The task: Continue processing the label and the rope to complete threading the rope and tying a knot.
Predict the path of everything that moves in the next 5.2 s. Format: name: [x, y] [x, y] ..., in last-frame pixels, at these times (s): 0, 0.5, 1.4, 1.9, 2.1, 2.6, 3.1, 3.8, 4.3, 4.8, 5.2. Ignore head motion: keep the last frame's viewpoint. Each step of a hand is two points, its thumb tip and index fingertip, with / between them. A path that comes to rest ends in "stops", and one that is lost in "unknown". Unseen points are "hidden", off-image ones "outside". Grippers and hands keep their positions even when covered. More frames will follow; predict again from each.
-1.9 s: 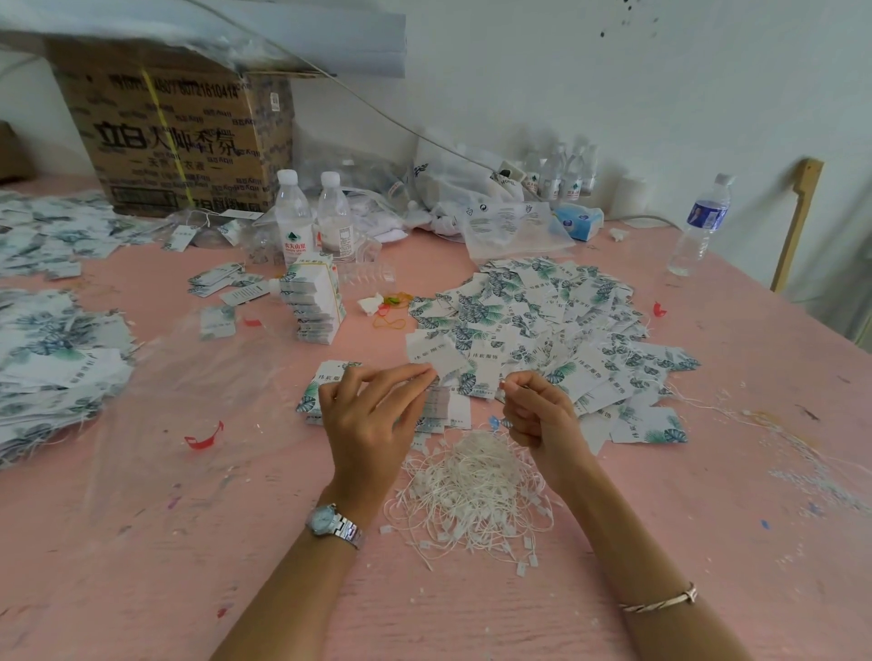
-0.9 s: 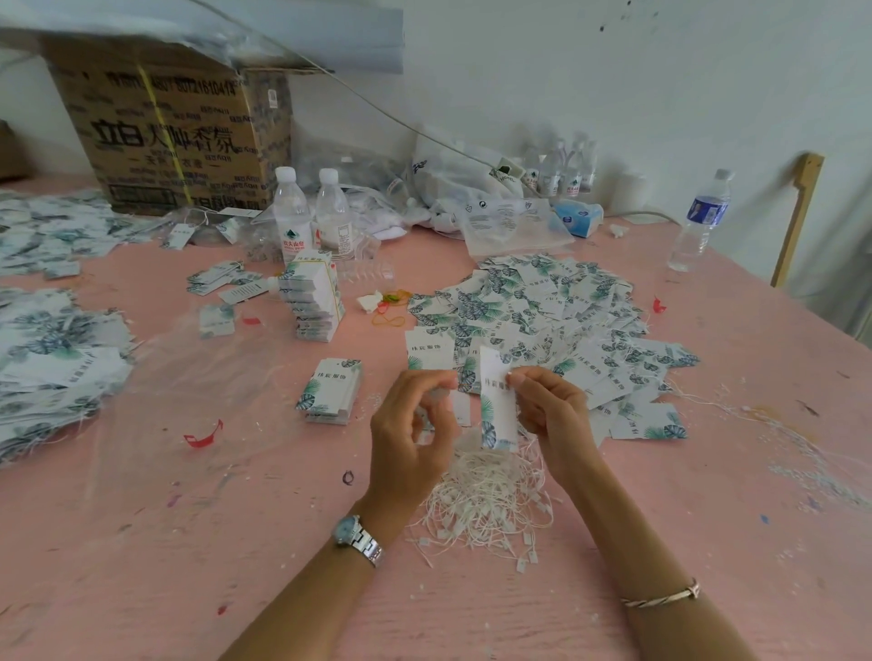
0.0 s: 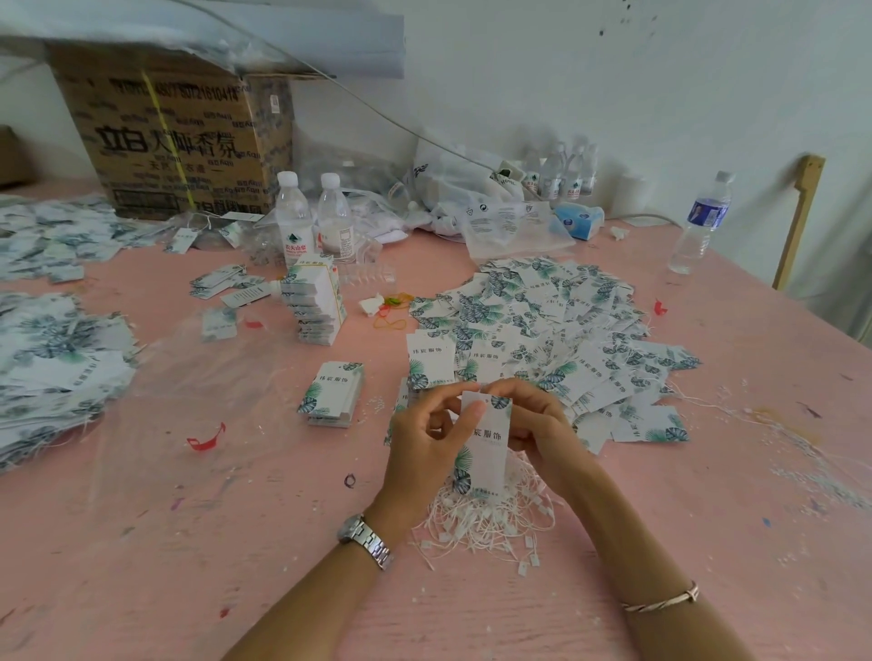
large white leaf-print tag: [482, 444] [480, 447] [481, 458] [482, 457] [482, 456] [482, 457] [483, 458] [489, 449] [491, 456] [494, 462] [494, 466]
small white leaf-print tag: [331, 388] [331, 388] [331, 388] [331, 388] [331, 388] [333, 386] [331, 383] [426, 375] [479, 405] [486, 416] [487, 421]
thin white tag string: hidden hidden [479, 400] [479, 399] [479, 400] [480, 400] [483, 400] [495, 387] hidden hidden hidden
left hand: [480, 398]/[480, 378] [481, 400]/[481, 380] [474, 402]/[469, 401] [385, 361]/[373, 353] [337, 372]/[304, 368] [326, 383]/[296, 392] [316, 378]/[299, 380] [414, 372]/[411, 387] [463, 406]/[462, 385] [474, 411]/[475, 393] [474, 413]/[471, 401]
right hand: [491, 410]/[485, 400] [493, 413]/[483, 401] [483, 401]/[474, 394] [483, 403]/[486, 410] [482, 403]/[486, 411] [483, 405]/[489, 413] [485, 402]/[491, 412] [498, 389]/[500, 393] [506, 390]/[498, 381] [510, 410]/[499, 392] [508, 415]/[497, 401]

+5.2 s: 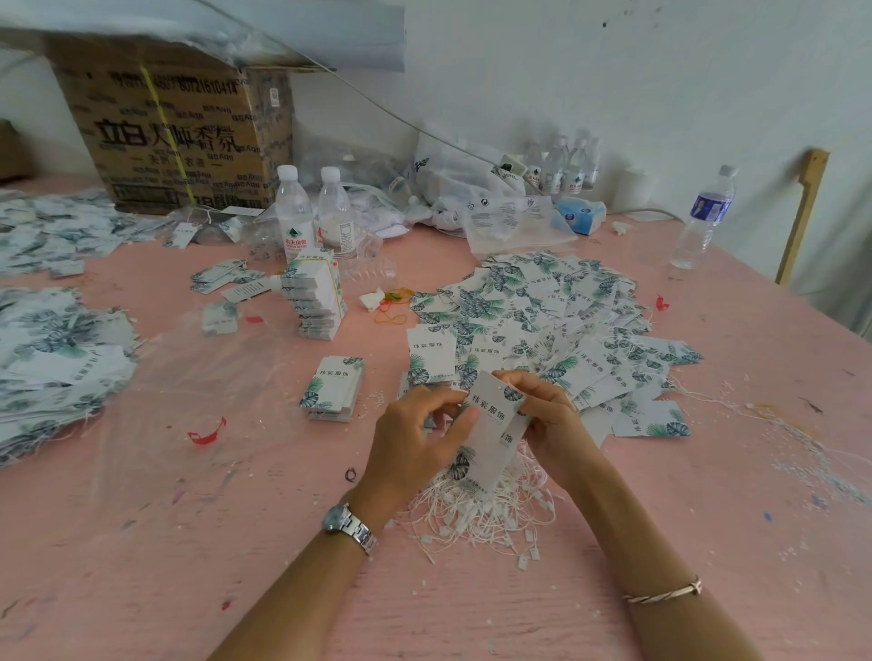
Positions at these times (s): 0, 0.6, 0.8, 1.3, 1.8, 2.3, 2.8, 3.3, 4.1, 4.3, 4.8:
large white leaf-print tag: [495, 461] [488, 461] [483, 463] [489, 458] [476, 459] stops
small white leaf-print tag: [488, 414] [486, 427] [487, 428] [469, 435] [471, 430] [474, 432] [480, 435] stops
left hand: [474, 407]/[472, 396] [484, 394]/[477, 390] [469, 393]/[464, 399] [447, 380]/[446, 387] [468, 391]/[471, 384] [476, 398]/[477, 395] [489, 409]/[490, 405] [481, 407]/[475, 411] [485, 409]/[475, 415] [484, 408]/[471, 418] [489, 404]/[475, 413]
right hand: [509, 410]/[497, 395] [489, 396]/[485, 390] [511, 397]/[500, 369] [515, 392]/[518, 372] [508, 386]/[500, 369] [510, 382]/[493, 372] [494, 387]/[487, 396] [481, 393]/[488, 404] [481, 394]/[484, 407] [479, 395]/[486, 407] [483, 393]/[479, 411]

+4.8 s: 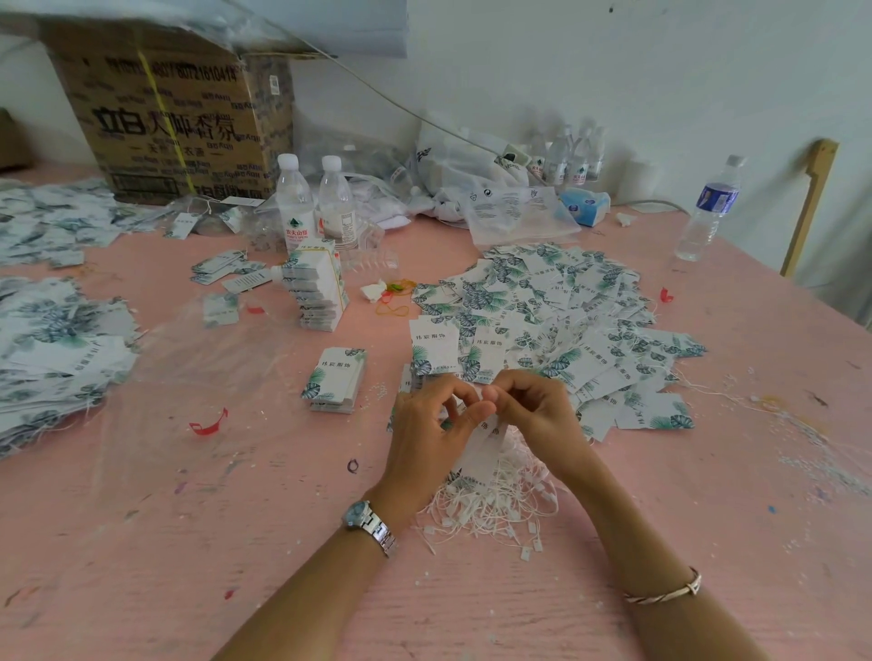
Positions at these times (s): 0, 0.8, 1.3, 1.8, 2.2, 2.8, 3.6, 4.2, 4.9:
large white leaf-print tag: [477, 452] [473, 458] [487, 456] [490, 443] [472, 405] [571, 351] hidden hidden hidden
small white leaf-print tag: [481, 432] [477, 433] [483, 429] [496, 414] [466, 381] [574, 341] [584, 361] stops
thin white tag string: [481, 393] [475, 391] [517, 370] [528, 367] [494, 370] hidden hidden hidden hidden
thin white tag string: hidden hidden hidden hidden hidden hidden [487, 411] [477, 398] [520, 389]
left hand: [493, 395]/[478, 405] [486, 388]/[472, 406] [475, 388]/[483, 373] [486, 395]/[485, 374] [450, 371]/[440, 361] [475, 407]/[478, 401] [488, 419]/[482, 411] [479, 400]/[472, 397] [491, 421]/[482, 419]
right hand: [486, 385]/[482, 403] [480, 384]/[476, 409] [540, 351]/[529, 364] [551, 347]/[543, 356] [476, 386]/[481, 366] [576, 359]/[585, 346] [488, 398]/[493, 407] [475, 402]/[478, 400] [563, 342]/[554, 359]

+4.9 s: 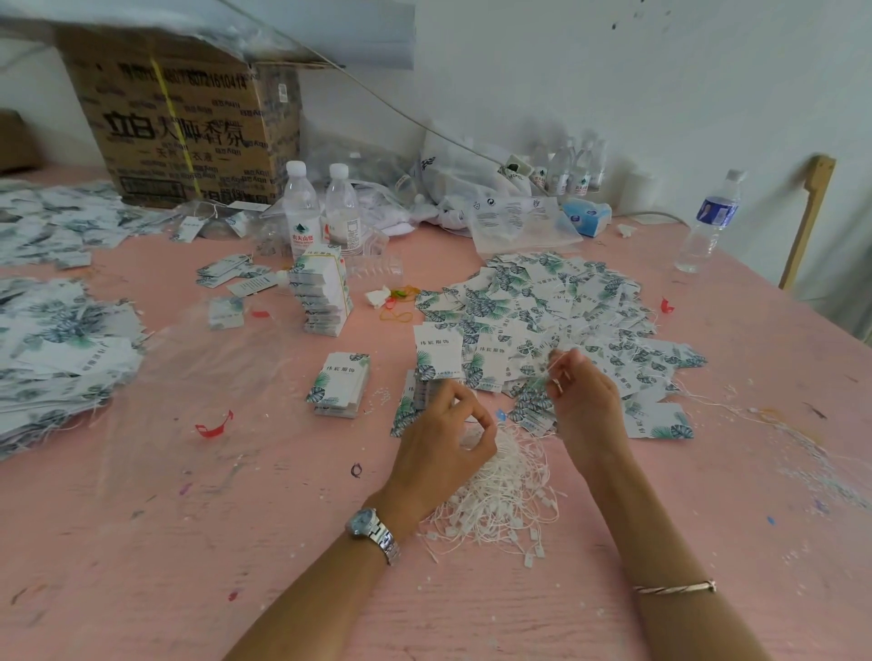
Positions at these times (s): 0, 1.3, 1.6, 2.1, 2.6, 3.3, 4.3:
large white leaf-print tag: [439, 352] [439, 352] [439, 352] [439, 352] [439, 352] [471, 364] [492, 420]
thin white tag string: [523, 397] [497, 393] [496, 399] [486, 396] [496, 389] [516, 381] [507, 376]
left hand: [494, 427]/[485, 426] [488, 403]/[491, 384] [488, 403]/[489, 396] [479, 395]/[473, 397] [426, 386]/[422, 357] [448, 374]/[445, 373] [468, 386]/[469, 368]
right hand: [566, 351]/[557, 367] [500, 381]/[522, 410] [488, 412]/[498, 425] [486, 408]/[483, 404] [502, 387]/[495, 392] [522, 369]/[515, 385] [511, 373]/[505, 380]

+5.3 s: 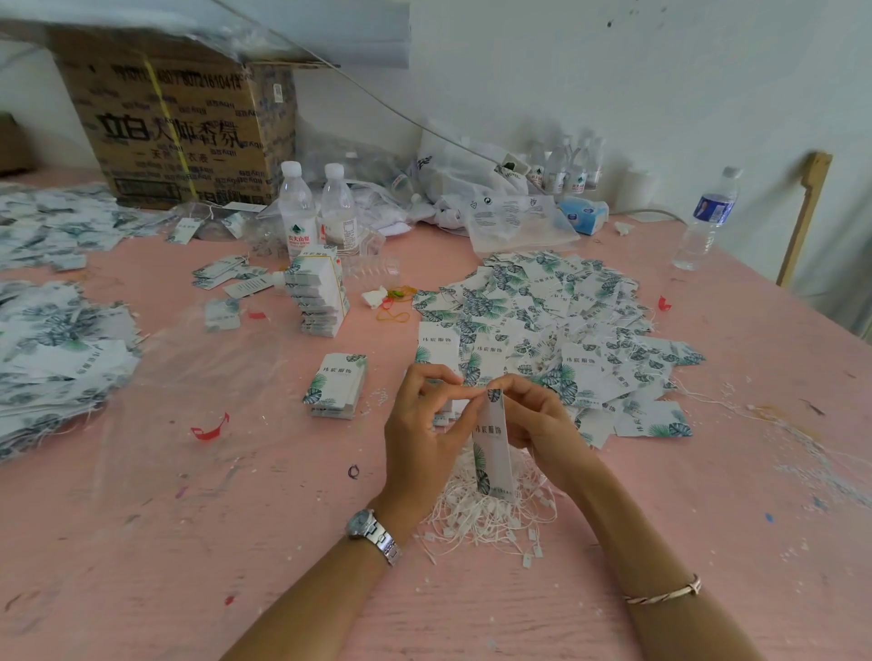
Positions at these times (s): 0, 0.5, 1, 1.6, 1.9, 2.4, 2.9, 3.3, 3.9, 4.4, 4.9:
large white leaf-print tag: [490, 443] [501, 447] [502, 451] [501, 451] [501, 451] [502, 450] [503, 450] [503, 450] [507, 455] stops
small white leaf-print tag: [335, 380] [335, 380] [335, 380] [336, 375] [355, 389] [361, 383] [366, 389] [374, 362] [483, 403] [493, 414] [484, 426]
left hand: [478, 395]/[472, 388] [478, 396]/[475, 388] [340, 371]/[311, 355] [330, 373]/[307, 373] [358, 362]/[313, 367] [390, 395]/[337, 366] [367, 391]/[346, 382] [372, 366]/[359, 372] [474, 397]/[472, 361] [487, 404]/[487, 367] [487, 401]/[488, 385]
right hand: [491, 390]/[484, 397] [486, 395]/[486, 397] [488, 395]/[490, 403] [488, 398]/[489, 407] [490, 395]/[490, 404] [491, 396]/[492, 404] [492, 396]/[493, 405] [496, 394]/[496, 402] [499, 383]/[486, 384] [511, 385]/[496, 376] [499, 395]/[489, 398]

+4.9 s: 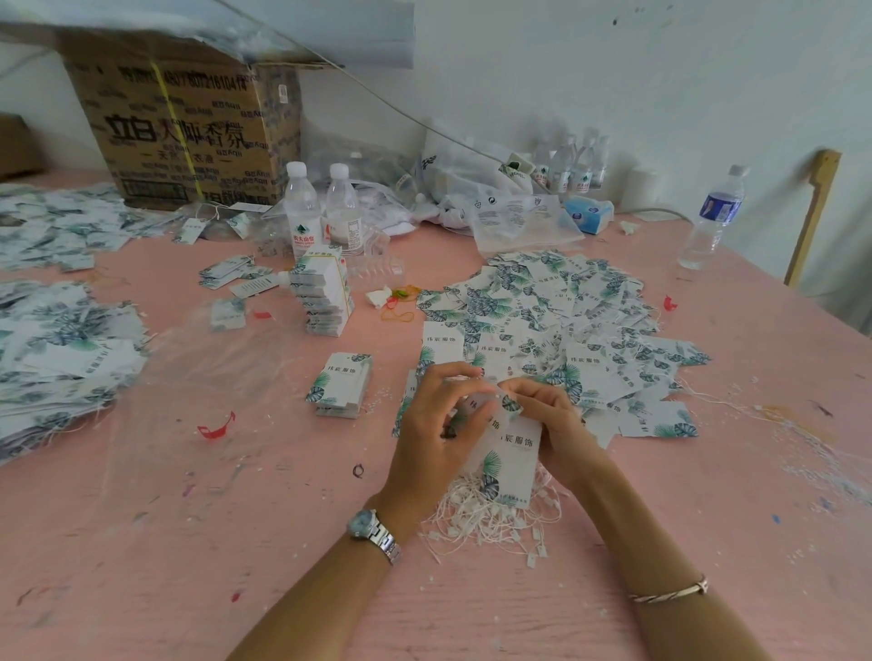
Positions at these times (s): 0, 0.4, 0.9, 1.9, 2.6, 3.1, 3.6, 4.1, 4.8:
thin white tag string: [497, 390] [492, 395] [517, 390] [502, 390] [501, 394] [494, 393] [492, 398] [491, 398] [482, 396]
left hand: [491, 401]/[492, 385] [486, 397]/[482, 393] [468, 393]/[464, 394] [472, 387]/[474, 371] [481, 395]/[481, 392] [478, 393]/[478, 388] [486, 400]/[483, 398] [487, 403]/[484, 400] [487, 403]/[481, 409]
right hand: [503, 395]/[493, 397] [496, 403]/[488, 401] [533, 389]/[534, 381] [526, 374]/[510, 357] [520, 374]/[516, 374] [509, 384]/[500, 381] [497, 388]/[490, 394] [491, 391]/[489, 395] [484, 394]/[483, 406]

